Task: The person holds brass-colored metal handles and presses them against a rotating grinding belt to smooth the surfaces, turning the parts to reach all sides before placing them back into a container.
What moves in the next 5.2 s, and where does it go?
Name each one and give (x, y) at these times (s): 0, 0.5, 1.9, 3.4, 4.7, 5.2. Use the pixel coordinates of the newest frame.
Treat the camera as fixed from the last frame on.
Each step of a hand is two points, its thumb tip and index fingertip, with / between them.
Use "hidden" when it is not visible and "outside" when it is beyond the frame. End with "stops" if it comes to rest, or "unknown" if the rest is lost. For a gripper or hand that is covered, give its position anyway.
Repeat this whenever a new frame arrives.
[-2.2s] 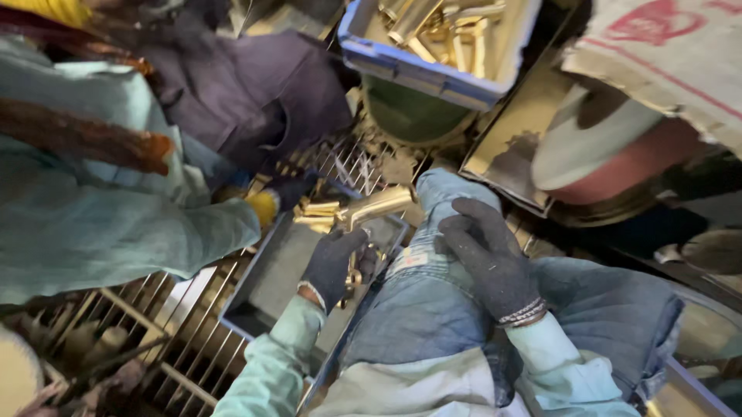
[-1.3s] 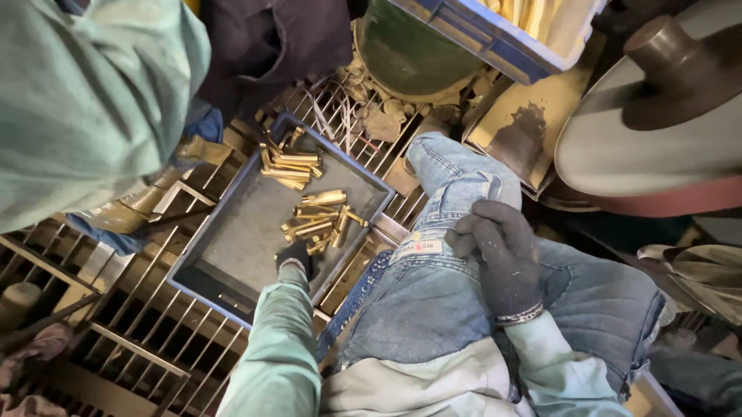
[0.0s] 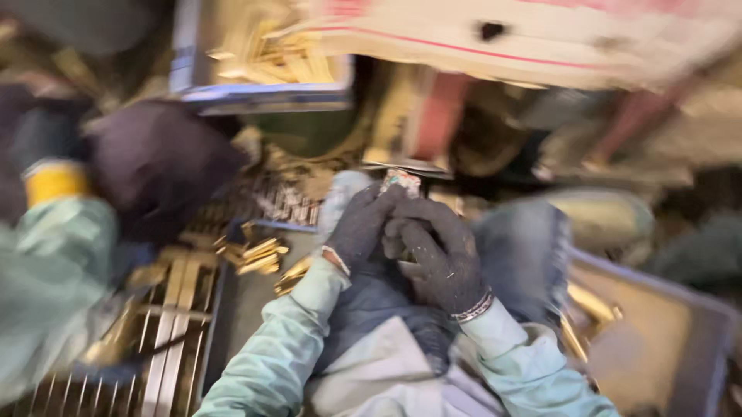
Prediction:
brass handle with angled arm: (573, 337) (573, 337) (457, 223) (472, 163) (468, 159) (470, 168)
small wad with printed wrapping: (400, 185) (478, 167) (441, 173) (440, 121) (437, 119) (436, 132)
left hand: (395, 190)/(407, 202) (456, 163)/(456, 184) (440, 205)/(429, 185) (458, 148)/(456, 157) (455, 147)/(451, 151) (450, 171)/(451, 152)
right hand: (408, 233)/(403, 220) (595, 307)/(614, 300) (486, 230)/(505, 190) (496, 159)/(482, 161) (489, 152)/(484, 162) (489, 185)/(506, 152)

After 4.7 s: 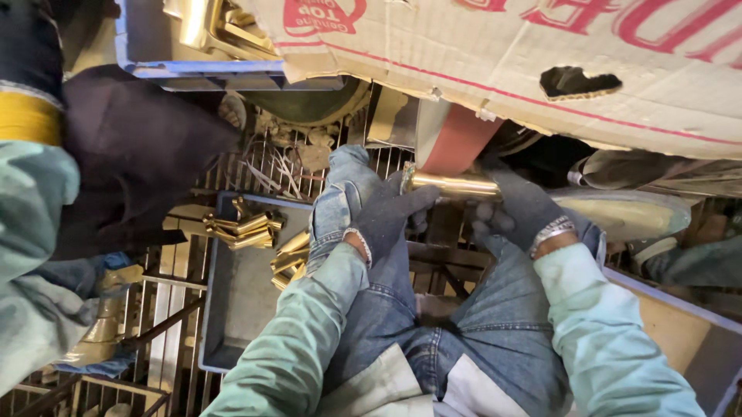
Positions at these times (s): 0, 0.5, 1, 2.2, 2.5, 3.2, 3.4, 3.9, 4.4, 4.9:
brass handle with angled arm: (454, 185) (455, 211) (452, 185) (452, 194) (434, 189) (444, 206) (440, 198) (437, 189) (436, 185) (436, 236)
small wad with printed wrapping: (407, 178) (400, 195) (399, 178) (388, 184) (388, 178) (384, 187) (377, 188) (386, 173) (388, 182) (391, 193)
left hand: (434, 190)/(432, 187) (428, 225)/(430, 197) (428, 197)/(428, 186) (413, 203)/(416, 189) (415, 193)/(414, 185) (400, 206)/(403, 193) (400, 197)/(403, 191) (401, 174)/(406, 180) (398, 168)/(398, 183) (399, 199)/(405, 197)
right hand: (474, 185)/(470, 194) (472, 235)/(488, 203) (478, 198)/(479, 189) (461, 216)/(468, 189) (468, 200)/(457, 200) (462, 230)/(479, 197) (458, 218)/(478, 183) (465, 194)/(462, 196) (470, 161)/(453, 197) (488, 234)/(503, 197)

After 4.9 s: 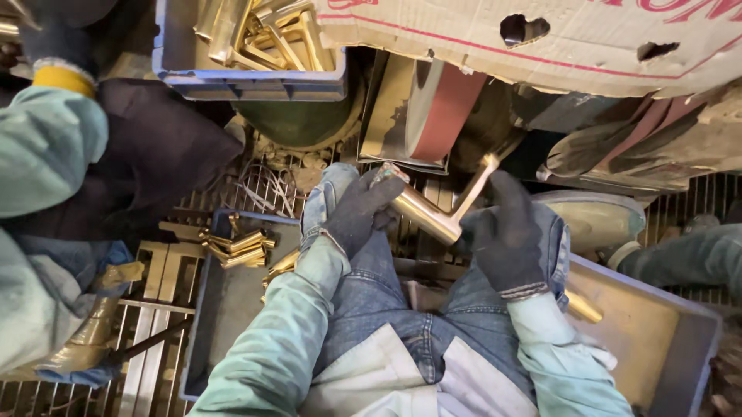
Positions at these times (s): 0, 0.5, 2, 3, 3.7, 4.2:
brass handle with angled arm: (429, 215) (438, 211) (414, 177) (412, 177) (415, 181) (456, 197)
small wad with printed wrapping: (388, 178) (397, 202) hidden hidden hidden hidden
left hand: (396, 182)/(401, 184) (397, 169)/(425, 181) (390, 167)/(398, 159) (380, 170)/(394, 163) (378, 177)/(388, 169) (416, 159)/(442, 164)
right hand: (474, 213)/(486, 179) (416, 262)/(419, 240) (397, 172)/(379, 173) (384, 212)/(379, 196) (400, 226)/(382, 198) (431, 251)/(436, 211)

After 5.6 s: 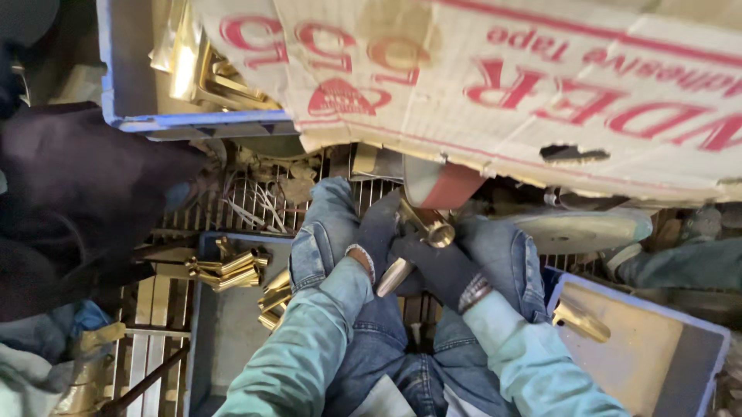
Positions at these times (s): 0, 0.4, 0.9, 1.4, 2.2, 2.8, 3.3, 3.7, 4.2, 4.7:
brass handle with angled arm: (427, 225) (418, 224) (422, 233) (420, 236) (421, 235) (415, 238) (414, 218) (441, 309) (435, 246) (428, 227)
left hand: (396, 197)/(410, 199) (394, 202)/(407, 201) (399, 200)/(416, 202) (404, 211)/(411, 206) (399, 204)/(414, 208) (400, 204)/(411, 208) (396, 190)/(411, 193) (399, 265)/(436, 265) (406, 212)/(422, 215) (404, 200)/(419, 201)
right hand: (407, 255)/(397, 250) (400, 254)/(396, 243) (398, 260)/(403, 247) (405, 269)/(407, 268) (413, 271)/(414, 269) (412, 273)/(420, 264) (411, 259)/(421, 247) (432, 351)/(434, 310) (449, 279)/(465, 266) (427, 247)/(441, 246)

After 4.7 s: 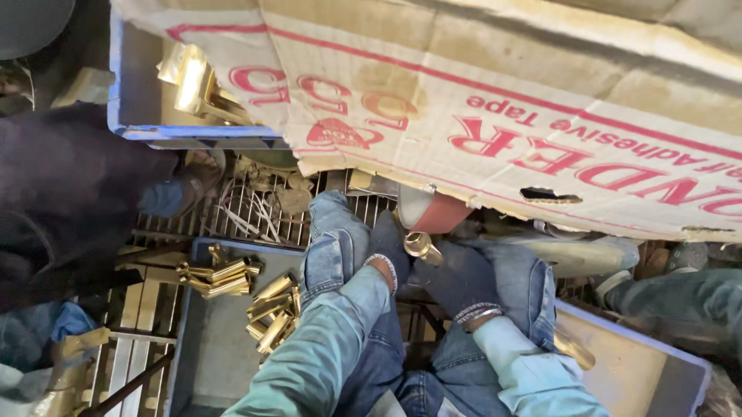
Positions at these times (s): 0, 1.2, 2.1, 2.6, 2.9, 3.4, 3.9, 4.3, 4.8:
brass handle with angled arm: (419, 242) (417, 240) (413, 244) (414, 230) (418, 231) (473, 323) (453, 248) (443, 238) (449, 231)
small wad with printed wrapping: hidden hidden hidden hidden hidden (415, 294) (402, 242) (396, 234) (392, 228)
left hand: (397, 214)/(411, 215) (385, 213)/(411, 210) (384, 211)/(408, 207) (430, 222)/(415, 212) (392, 202)/(415, 203) (422, 310)/(438, 302) (421, 262)/(427, 244) (419, 246)/(422, 241) (416, 235)/(416, 236)
right hand: (416, 263)/(430, 262) (424, 256)/(443, 249) (439, 259)/(448, 240) (436, 238)/(449, 228) (442, 246)/(457, 234) (477, 338)/(484, 288) (474, 259)/(485, 230) (455, 255)/(465, 223) (473, 225)/(454, 223)

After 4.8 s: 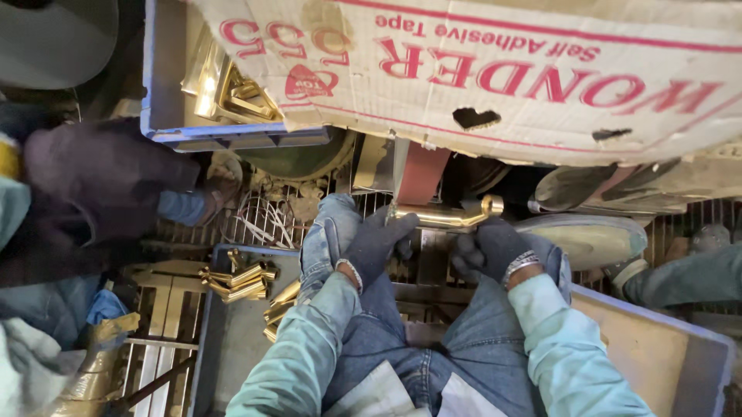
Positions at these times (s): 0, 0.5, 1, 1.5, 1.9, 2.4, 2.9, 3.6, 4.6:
brass handle with angled arm: (446, 215) (407, 234) (388, 221) (391, 216) (452, 284) (460, 250) (437, 223) (429, 228) (263, 348)
small wad with printed wrapping: (392, 214) (356, 225) (341, 211) (364, 227) (388, 244) (413, 236) (404, 229) (391, 220) (283, 320)
left hand: (414, 218)/(415, 222) (373, 248)/(373, 214) (348, 209)/(354, 209) (351, 198)/(356, 205) (412, 278)/(404, 234) (413, 246)/(425, 236) (408, 235)/(414, 229) (403, 236)/(415, 227) (272, 353)/(277, 363)
right hand: (469, 209)/(452, 211) (430, 251)/(415, 245) (406, 239)/(398, 237) (425, 218)/(408, 220) (466, 279)/(438, 270) (489, 258)/(477, 234) (446, 245)/(451, 221) (478, 233)/(464, 227) (313, 296)/(306, 291)

